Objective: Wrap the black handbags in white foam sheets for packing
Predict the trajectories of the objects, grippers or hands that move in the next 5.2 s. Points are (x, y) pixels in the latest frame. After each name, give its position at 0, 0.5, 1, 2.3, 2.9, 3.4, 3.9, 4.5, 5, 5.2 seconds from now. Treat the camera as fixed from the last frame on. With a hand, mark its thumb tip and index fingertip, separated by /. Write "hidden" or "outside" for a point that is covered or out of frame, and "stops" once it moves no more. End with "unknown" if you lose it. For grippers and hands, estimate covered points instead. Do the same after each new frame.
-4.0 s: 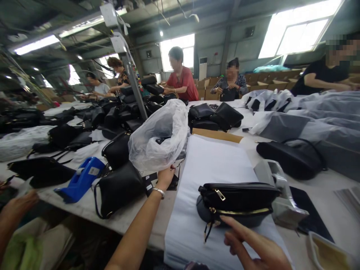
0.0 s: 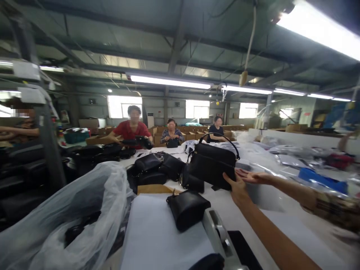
black handbag with gold zippers: (207, 263) (207, 263) (207, 263) (207, 263) (207, 263) (207, 263) (207, 263) outside outside outside
black handbag with loop strap: (213, 165) (176, 160) (208, 161) hidden hidden hidden hidden hidden hidden hidden
right hand: (225, 174)/(227, 169) (188, 163)/(191, 161) (221, 171)/(226, 167) outside outside outside outside outside outside outside

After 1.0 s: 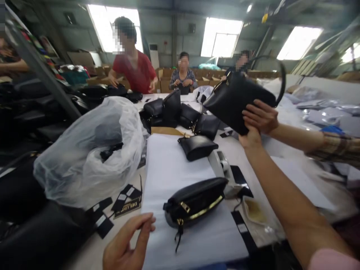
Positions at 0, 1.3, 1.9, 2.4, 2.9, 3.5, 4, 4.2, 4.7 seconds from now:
black hang tag with string: (238, 222) (238, 222) hidden hidden hidden hidden hidden hidden (202, 222)
right hand: (243, 118)/(250, 115) (247, 205)/(242, 205) (211, 266)/(207, 254) (184, 259)/(183, 254) (176, 243)/(174, 240) (177, 226)/(176, 221) (172, 228)/(172, 220) (169, 229)/(171, 226) (169, 227)/(169, 218)

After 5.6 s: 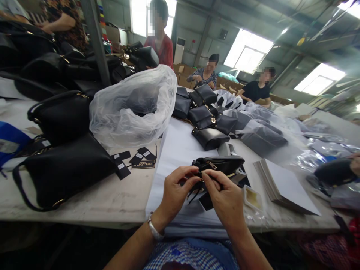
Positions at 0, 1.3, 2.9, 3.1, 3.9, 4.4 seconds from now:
black handbag with gold zippers: (218, 169) (220, 166) (221, 165) (222, 174) (230, 174) (232, 172)
black hang tag with string: (207, 201) hidden hidden hidden (215, 210) (217, 206)
left hand: (197, 177)/(197, 171) (193, 165)/(193, 160) (199, 172)/(199, 158) (189, 167)/(193, 158) (194, 166)/(190, 159) (197, 166)/(197, 164)
right hand: (204, 175)/(202, 174) (204, 174)/(195, 170) unknown

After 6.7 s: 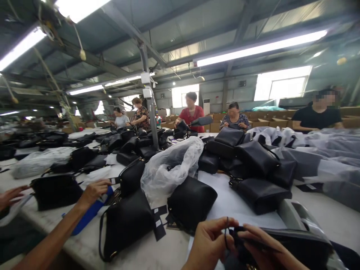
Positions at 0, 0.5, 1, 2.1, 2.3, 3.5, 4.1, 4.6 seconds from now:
black handbag with gold zippers: (284, 251) (284, 251) (284, 251) (270, 247) (267, 247) (213, 156) hidden hidden
black hang tag with string: (247, 241) (236, 230) (232, 228) (182, 227) (172, 241) hidden hidden hidden
black handbag with gold medallion: (192, 202) (192, 202) (192, 202) (192, 202) (192, 202) hidden (152, 124) (249, 157)
left hand: (238, 236)/(237, 224) (231, 228)/(231, 219) (228, 220)/(227, 216) (169, 214)/(163, 205) (163, 228)/(158, 223) (172, 172)/(166, 159) (149, 127)/(142, 126) (233, 151)/(231, 142)

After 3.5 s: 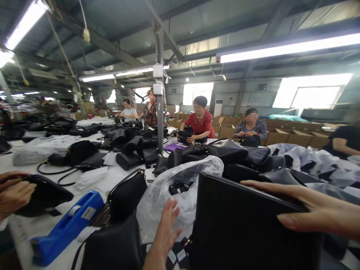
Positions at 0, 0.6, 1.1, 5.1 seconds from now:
black handbag with gold medallion: hidden (156, 134) (286, 196) (286, 233)
left hand: (179, 260)/(170, 193) (153, 136)/(145, 133) (263, 186)/(261, 171) (192, 136)/(186, 127)
right hand: (275, 212)/(246, 183) (274, 146)/(272, 140) (317, 199)/(313, 211) (203, 125)/(206, 122)

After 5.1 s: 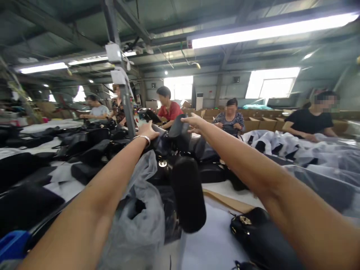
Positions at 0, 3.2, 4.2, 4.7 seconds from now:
black handbag with gold medallion: (262, 236) (262, 236) (148, 136) (164, 173)
left hand: (161, 133)/(154, 122) (185, 169)/(183, 158) (130, 146)/(130, 142) unknown
right hand: (171, 118)/(175, 114) (273, 214)/(269, 200) (207, 140)/(197, 136) (255, 183)/(255, 183)

